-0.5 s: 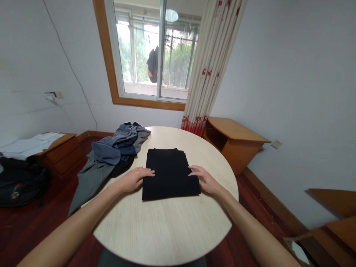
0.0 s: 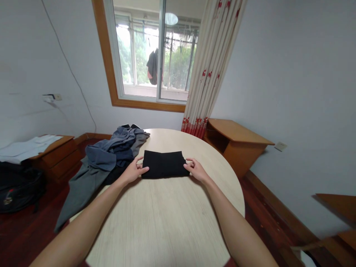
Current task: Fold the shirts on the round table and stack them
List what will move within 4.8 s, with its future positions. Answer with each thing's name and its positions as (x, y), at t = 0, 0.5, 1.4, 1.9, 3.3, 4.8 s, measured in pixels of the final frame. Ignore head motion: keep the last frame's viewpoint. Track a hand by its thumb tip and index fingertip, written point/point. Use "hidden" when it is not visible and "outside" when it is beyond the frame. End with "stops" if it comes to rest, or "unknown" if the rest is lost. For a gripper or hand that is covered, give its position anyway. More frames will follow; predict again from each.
black shirt: (165, 165) (165, 166) (166, 170) (167, 173) (165, 173) (164, 172)
left hand: (150, 167)/(145, 159) (148, 169)/(147, 162) (149, 172)/(146, 168) (148, 171)/(148, 165) (160, 170)/(161, 162) (157, 167)/(153, 159)
right hand: (182, 165)/(184, 161) (183, 169)/(184, 158) (184, 174)/(188, 173) (185, 168)/(186, 170) (172, 168)/(172, 160) (173, 164)/(176, 158)

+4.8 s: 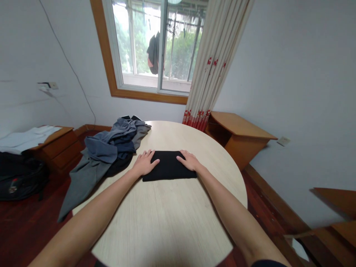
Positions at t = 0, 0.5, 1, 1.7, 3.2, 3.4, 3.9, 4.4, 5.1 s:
black shirt: (169, 165) (171, 162) (221, 150) stops
gray-blue polo shirt with black collar: (108, 144) (108, 144) (108, 144) (108, 144) (157, 160) (165, 180) (166, 172) stops
left hand: (159, 160)/(155, 151) (150, 151)/(153, 147) (154, 154)/(158, 156) (143, 147)/(145, 147) (172, 172)/(177, 170) (171, 171)/(174, 162) (159, 158)/(158, 161) (161, 171)/(162, 160) (154, 165)/(158, 160)
right hand: (176, 157)/(178, 151) (171, 174)/(169, 161) (209, 147)/(217, 146) (173, 161)/(175, 154) (173, 156)/(170, 151) (169, 165)/(168, 156) (173, 164)/(172, 158) (174, 163)/(169, 157) (191, 158)/(186, 154)

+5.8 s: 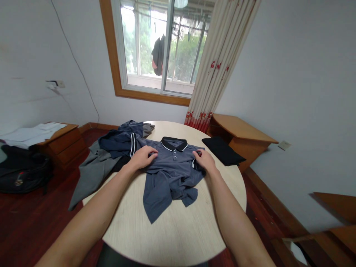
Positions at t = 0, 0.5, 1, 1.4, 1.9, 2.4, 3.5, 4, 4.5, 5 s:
left hand: (156, 155)/(157, 153) (160, 167)/(151, 151) (162, 163)/(156, 152) (147, 146)/(141, 135) (133, 141)/(127, 138) (122, 134)/(119, 133) (164, 143)/(158, 137) (169, 140)/(163, 135) (168, 141)/(165, 137) (162, 153)/(160, 147)
right hand: (194, 152)/(196, 151) (207, 155)/(203, 151) (188, 156)/(189, 150) (188, 157)/(189, 152) (187, 158)/(189, 153) (188, 158)/(189, 153) (185, 143)/(188, 139) (177, 140)/(181, 136) (177, 140)/(181, 137) (186, 150)/(187, 147)

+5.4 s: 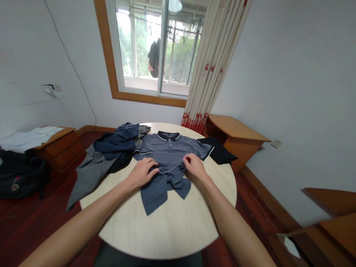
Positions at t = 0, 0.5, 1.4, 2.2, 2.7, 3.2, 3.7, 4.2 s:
gray-blue polo shirt with black collar: (167, 162) (166, 161) (170, 199) (168, 189) stops
left hand: (159, 171)/(159, 167) (153, 189)/(153, 191) (140, 198)/(138, 202) (151, 165)/(146, 158) (147, 165)/(143, 157) (144, 165)/(143, 161) (146, 169)/(142, 162) (170, 163)/(167, 156)
right hand: (184, 159)/(183, 161) (181, 182)/(181, 184) (224, 194)/(233, 200) (189, 165)/(191, 159) (196, 165)/(197, 160) (203, 165)/(201, 163) (204, 169)/(201, 167) (170, 161)/(171, 155)

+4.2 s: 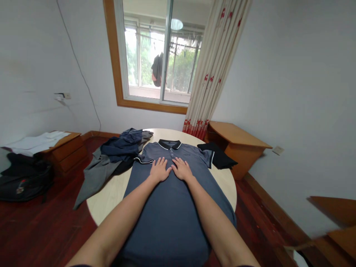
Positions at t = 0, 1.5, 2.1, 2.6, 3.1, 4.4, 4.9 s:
left hand: (171, 167)/(168, 160) (154, 166)/(153, 160) (170, 196)/(169, 182) (165, 163)/(161, 157) (162, 152)/(158, 147) (147, 147)/(146, 143) (144, 155)/(141, 152)
right hand: (172, 165)/(172, 160) (197, 170)/(198, 166) (175, 171)/(177, 164) (179, 165)/(182, 159) (181, 153)/(184, 150) (185, 148)/(188, 146) (185, 148)/(188, 146)

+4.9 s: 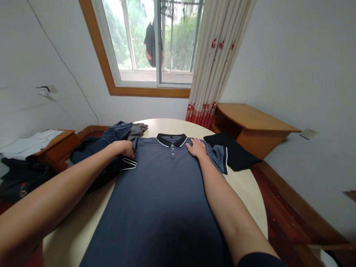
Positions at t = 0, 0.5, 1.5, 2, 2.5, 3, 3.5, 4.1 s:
gray-blue polo shirt with black collar: (165, 194) (166, 192) (172, 188) (176, 190) (177, 185) (171, 197) stops
left hand: (134, 159)/(130, 155) (124, 132)/(120, 133) (149, 150)/(145, 144) (156, 151)/(152, 144) (161, 148)/(158, 141) (154, 155)/(154, 147) (137, 143)/(130, 142) (145, 133)/(145, 135)
right hand: (187, 144)/(191, 140) (187, 145)/(191, 140) (212, 147)/(215, 145) (227, 135)/(228, 134) (210, 138)/(212, 136) (190, 153)/(194, 148) (185, 154)/(187, 150) (185, 155)/(186, 150)

